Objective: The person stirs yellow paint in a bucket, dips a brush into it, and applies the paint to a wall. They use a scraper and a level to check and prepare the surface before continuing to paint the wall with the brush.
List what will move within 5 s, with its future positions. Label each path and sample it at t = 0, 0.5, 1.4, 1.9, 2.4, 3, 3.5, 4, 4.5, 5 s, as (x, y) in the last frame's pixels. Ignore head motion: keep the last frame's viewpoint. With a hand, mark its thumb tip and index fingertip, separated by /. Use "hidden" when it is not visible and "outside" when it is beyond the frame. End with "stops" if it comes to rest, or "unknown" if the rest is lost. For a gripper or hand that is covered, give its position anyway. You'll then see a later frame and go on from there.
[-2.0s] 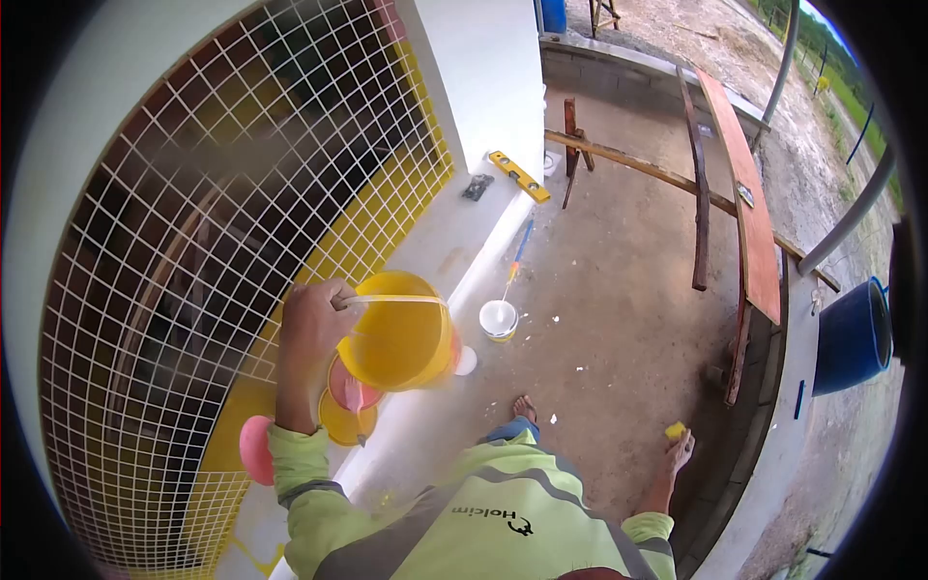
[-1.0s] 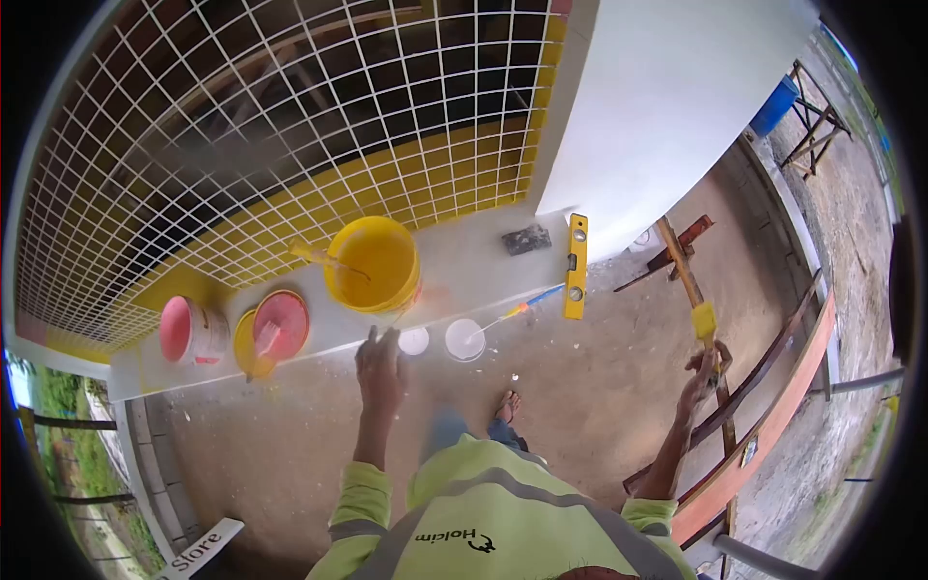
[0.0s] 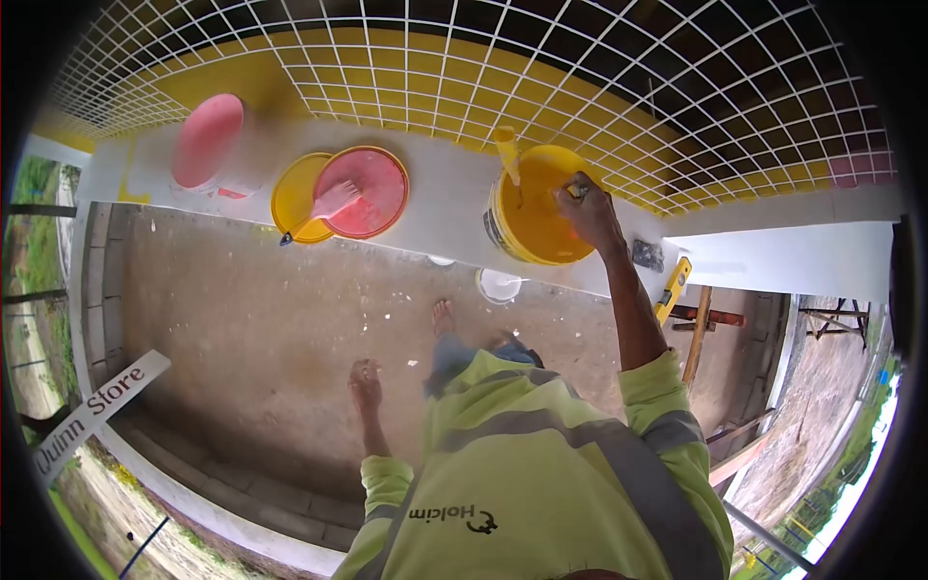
paintbrush with yellow bristles: (574, 190) (575, 184) (631, 220) (641, 224) (652, 216) (641, 203) (576, 189) (620, 195) (567, 194) (620, 211)
yellow-handled stirring tool: (509, 155) (509, 155) (525, 208) (541, 182) (548, 182) (533, 183) (512, 151) (512, 176) stops
left hand: (371, 361)/(371, 363) (378, 342)/(380, 343) (535, 225)/(524, 201) (556, 196)/(546, 184) (566, 186)/(552, 173) (550, 184)/(533, 174) (532, 154)/(514, 120) (376, 312)/(375, 313) (371, 338)/(370, 339) (368, 331)/(362, 329)
right hand: (558, 192)/(566, 192) (561, 186)/(568, 184) (632, 216)/(631, 219) (646, 221)/(642, 225) (656, 213)/(653, 216) (644, 202)/(641, 202) (569, 189)/(572, 186) (630, 195)/(627, 194) (564, 201)/(563, 190) (636, 223)/(635, 211)

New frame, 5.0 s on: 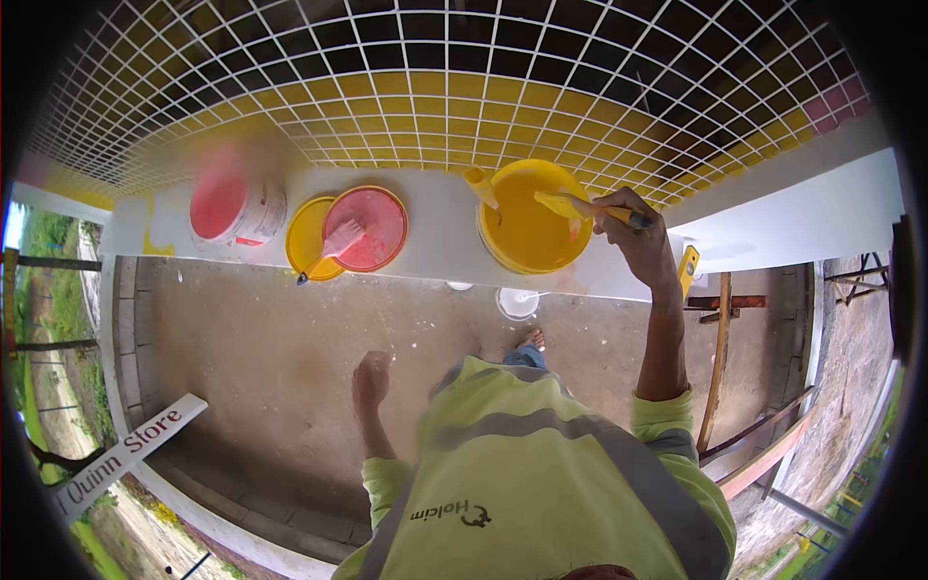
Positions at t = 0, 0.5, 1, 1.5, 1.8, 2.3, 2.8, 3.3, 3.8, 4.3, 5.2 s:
paintbrush with yellow bristles: (586, 209) (596, 248) (601, 244) (611, 230) (704, 247) (806, 275) (812, 220) (750, 170) (774, 165) (732, 171) (743, 168)
left hand: (383, 355)/(379, 354) (383, 345)/(377, 342) (366, 329)/(377, 333) (345, 229)/(356, 236) (499, 66)/(504, 56) unknown
right hand: (603, 217)/(601, 206) (614, 262)/(609, 253) (639, 260)/(619, 249) (643, 247)/(624, 253) (725, 268)/(704, 262) (821, 330)/(812, 301) (819, 229)/(818, 221) (752, 166)/(754, 166) (777, 167)/(778, 164) (734, 166)/(736, 165) (746, 161)/(750, 163)

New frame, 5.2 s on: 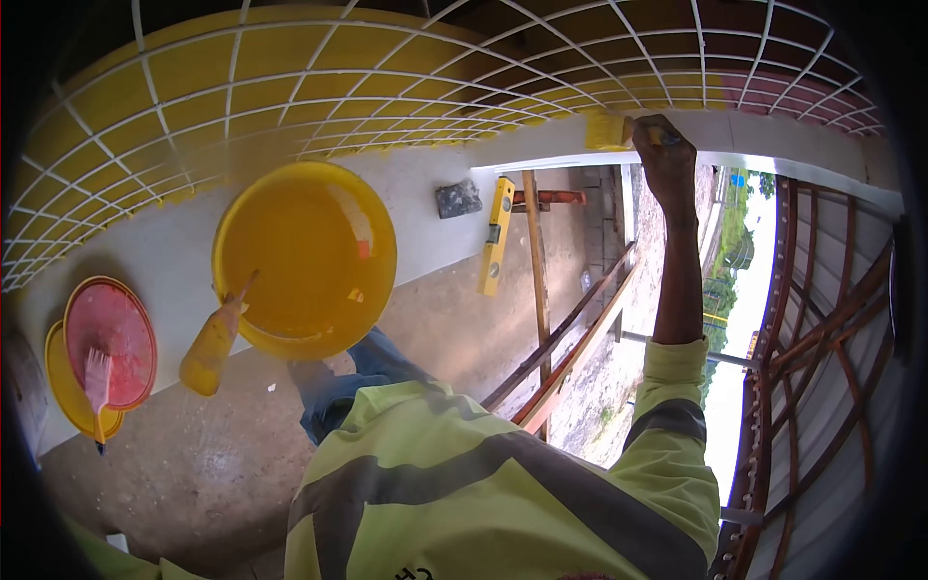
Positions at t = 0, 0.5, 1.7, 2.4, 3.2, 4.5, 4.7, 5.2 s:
paintbrush with yellow bristles: (628, 132) (647, 131) (596, 151) (607, 146) (633, 143) (679, 140) stops
right hand: (636, 125)/(638, 126) (657, 123)/(660, 123) (590, 168)/(587, 150) (601, 160)/(600, 146) (626, 155)/(628, 142) (672, 149)/(677, 138) stops

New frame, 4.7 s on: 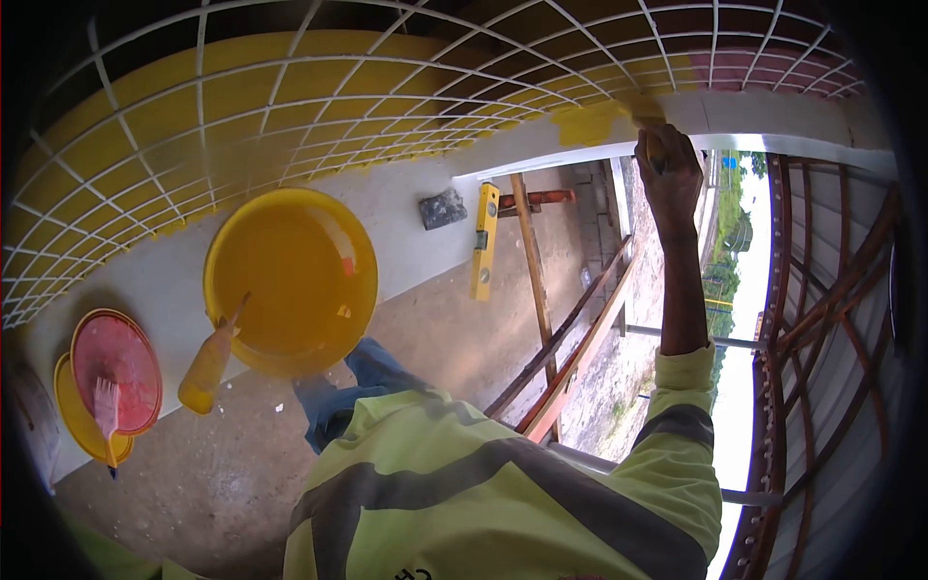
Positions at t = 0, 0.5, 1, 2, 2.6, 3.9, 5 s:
paintbrush with yellow bristles: (651, 128) (653, 130) (680, 130) (731, 193) (678, 245) (700, 151) (704, 165)
right hand: (644, 136)/(646, 123) (644, 140)/(646, 126) (673, 139)/(679, 130) (749, 235)/(747, 216) (680, 260)/(676, 246) (693, 150)/(701, 146) (697, 164)/(705, 162)

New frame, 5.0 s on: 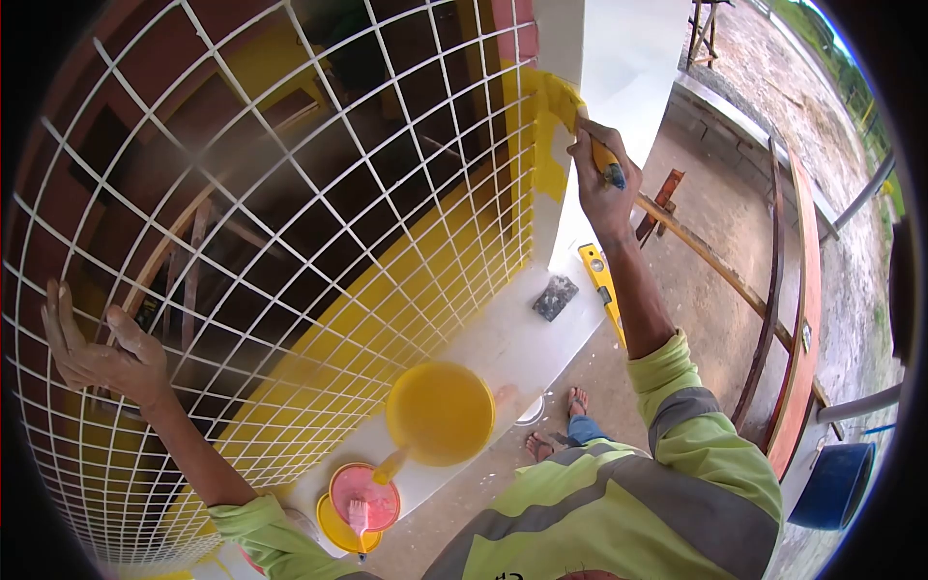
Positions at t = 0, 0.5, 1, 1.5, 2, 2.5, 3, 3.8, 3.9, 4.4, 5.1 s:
paintbrush with yellow bristles: (584, 129) (591, 132) (574, 130) (580, 126) (592, 133) (601, 138) (608, 145) (616, 151) (621, 154) (601, 141) (626, 162)
right hand: (579, 138)/(582, 125) (587, 142)/(592, 129) (566, 139)/(567, 125) (574, 139)/(576, 124) (585, 145)/(590, 129) (593, 150)/(599, 134) (599, 153)/(605, 140) (605, 157)/(612, 143) (612, 163)/(619, 148) (591, 151)/(592, 136) (616, 173)/(620, 159)

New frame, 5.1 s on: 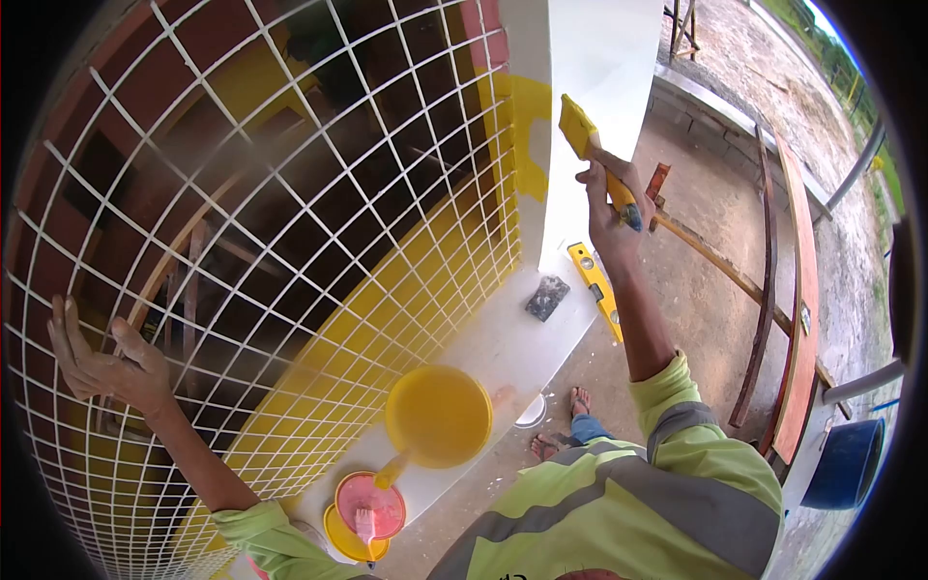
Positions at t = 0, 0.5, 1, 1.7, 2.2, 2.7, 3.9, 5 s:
paintbrush with yellow bristles: (597, 157) (536, 161) (522, 146) (518, 164) (545, 238) hidden (552, 236) (579, 203)
left hand: (113, 317)/(71, 298) (109, 316)/(65, 306) (211, 397)/(139, 381) (477, 535)/(477, 543) (321, 459)/(242, 450) unknown
right hand: (589, 168)/(591, 154) (536, 183)/(529, 164) (513, 145)/(519, 141) (512, 171)/(513, 162) (545, 244)/(540, 232) unknown

